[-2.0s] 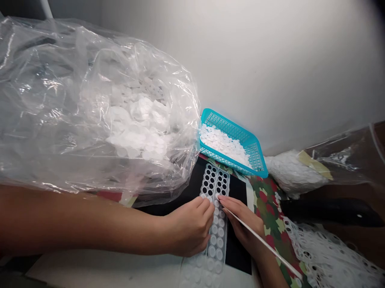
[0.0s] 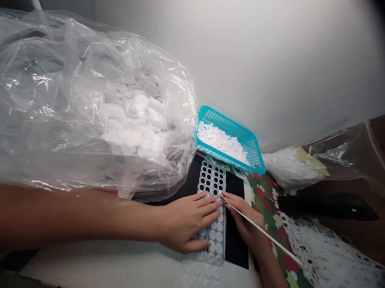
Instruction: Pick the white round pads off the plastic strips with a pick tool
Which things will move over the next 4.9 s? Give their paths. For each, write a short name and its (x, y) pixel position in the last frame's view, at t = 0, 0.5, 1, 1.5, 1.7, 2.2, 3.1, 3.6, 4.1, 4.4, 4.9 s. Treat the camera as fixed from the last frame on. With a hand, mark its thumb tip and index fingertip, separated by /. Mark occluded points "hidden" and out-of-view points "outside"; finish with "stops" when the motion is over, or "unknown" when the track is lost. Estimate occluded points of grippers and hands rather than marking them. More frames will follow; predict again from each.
long white pick stick: (263, 233) (254, 234) (264, 246) (271, 244) (268, 246) (270, 235) (259, 227) (268, 242) (262, 243) (262, 242) (256, 248)
small bunch of white round pads: hidden hidden hidden hidden hidden (242, 186) (228, 187) (225, 191) (216, 199) (215, 199) (221, 191)
left hand: (211, 246)/(224, 213) (209, 247)/(223, 214) (209, 247)/(223, 214) (210, 246)/(224, 215) (210, 247)/(223, 215) (208, 247)/(221, 216) (209, 247)/(222, 217) (210, 248)/(221, 218) stops
right hand: (232, 209)/(222, 201) (234, 204)/(226, 190) (235, 212)/(227, 199) (233, 216)/(222, 208) (232, 216)/(220, 208) (243, 200)/(238, 189) (234, 201)/(226, 191) (236, 206)/(228, 195) (227, 213)/(216, 206) (227, 214)/(216, 208) (230, 207)/(221, 194)

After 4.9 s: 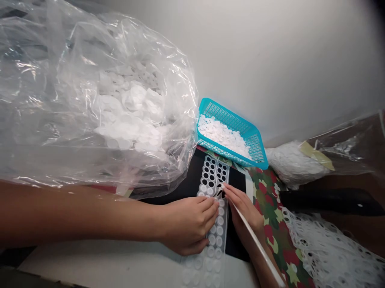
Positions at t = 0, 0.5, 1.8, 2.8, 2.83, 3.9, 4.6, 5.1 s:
long white pick stick: (257, 243) (250, 236) (248, 240) (249, 227) (249, 227) (247, 225) (250, 240) (253, 237)
small bunch of white round pads: (222, 186) (211, 188) (212, 186) (204, 187) (204, 187) (213, 178) (203, 195) (202, 196)
left hand: (208, 241)/(219, 213) (211, 241)/(219, 215) (207, 238)/(215, 216) (208, 238)/(209, 221) (208, 238)/(209, 221) stops
right hand: (231, 202)/(222, 189) (222, 204)/(211, 193) (222, 202)/(211, 189) (214, 201)/(203, 194) (214, 201)/(203, 194) (222, 194)/(212, 181) (215, 209)/(203, 200) (214, 211)/(202, 203)

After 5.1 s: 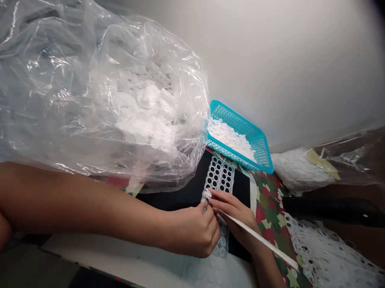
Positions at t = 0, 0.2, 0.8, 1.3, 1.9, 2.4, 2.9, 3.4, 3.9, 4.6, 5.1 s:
long white pick stick: (257, 237) (256, 243) (271, 244) (268, 242) (254, 251) (273, 244) (274, 246) (265, 256) (279, 244) (280, 250) (267, 257)
small bunch of white round pads: (208, 194) (208, 194) (223, 189) (214, 197) (215, 193) (227, 196) (222, 200) (221, 198) (242, 188) (227, 201) (226, 198)
right hand: (219, 209)/(208, 201) (218, 210)/(207, 200) (232, 203)/(224, 192) (226, 212)/(214, 205) (227, 210)/(215, 197) (236, 210)/(227, 199) (234, 216)/(222, 209) (233, 216)/(221, 203) (245, 206)/(240, 194) (239, 217)/(228, 210) (237, 217)/(226, 204)

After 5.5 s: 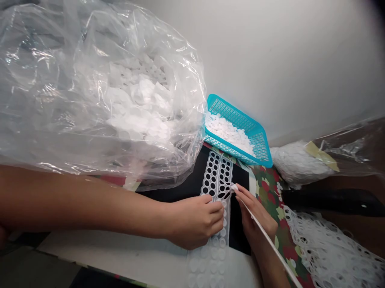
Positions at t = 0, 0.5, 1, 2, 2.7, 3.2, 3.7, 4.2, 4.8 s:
long white pick stick: (269, 240) (275, 234) (273, 249) (261, 261) (282, 241) (281, 224) (267, 248) (270, 249) (274, 236)
small bunch of white round pads: (234, 188) (240, 185) (229, 201) (224, 202) (236, 191) (232, 186) (221, 201) stops
left hand: (210, 234)/(215, 220) (210, 234)/(215, 220) (212, 233)/(216, 221) (209, 232)/(210, 224) (207, 235)/(208, 226) (209, 234)/(209, 225) (212, 235)/(214, 227) (211, 233)/(219, 225) (211, 233)/(214, 228)
right hand: (240, 202)/(234, 191) (245, 198)/(241, 188) (239, 218)/(230, 207) (236, 222)/(223, 210) (242, 205)/(238, 195) (238, 199)/(233, 191) (232, 214)/(222, 206) (230, 220)/(220, 212) (232, 216)/(221, 210)

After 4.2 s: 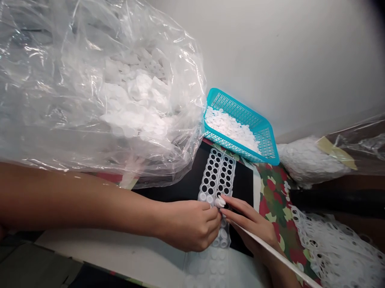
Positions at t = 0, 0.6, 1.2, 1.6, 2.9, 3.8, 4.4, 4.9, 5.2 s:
long white pick stick: (274, 252) (279, 239) (277, 236) (276, 241) (263, 261) (269, 251) (265, 257) (261, 259) (258, 255)
small bunch of white round pads: (220, 202) (220, 200) (220, 200) (220, 201) (211, 196) (212, 199) (211, 198) (211, 194) (210, 192)
left hand: (211, 232)/(219, 224) (210, 233)/(214, 228) (210, 232)/(215, 229) (210, 233)/(215, 226) (214, 243)/(218, 231) (209, 245)/(214, 233) stops
right hand: (231, 220)/(220, 211) (233, 216)/(221, 209) (234, 215)/(222, 208) (232, 215)/(220, 210) (223, 212)/(212, 202) (223, 215)/(211, 209) (221, 215)/(210, 207) (220, 211)/(209, 201) (219, 209)/(209, 199)

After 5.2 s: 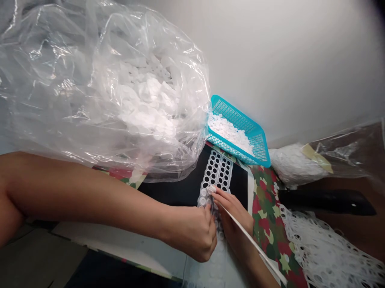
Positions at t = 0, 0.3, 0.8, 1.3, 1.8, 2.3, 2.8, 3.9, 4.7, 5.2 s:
long white pick stick: (253, 242) (252, 240) (246, 236) (241, 232) (244, 233) (246, 228) (249, 223) (238, 232) (240, 229) (237, 235)
left hand: (210, 236)/(212, 227) (209, 234)/(212, 227) (208, 233)/(211, 227) (207, 232)/(210, 225) (212, 214)/(207, 212) (210, 189)/(207, 188) (209, 188)/(206, 188) (252, 127)/(236, 131) (208, 236)/(209, 215) (203, 228)/(210, 209)

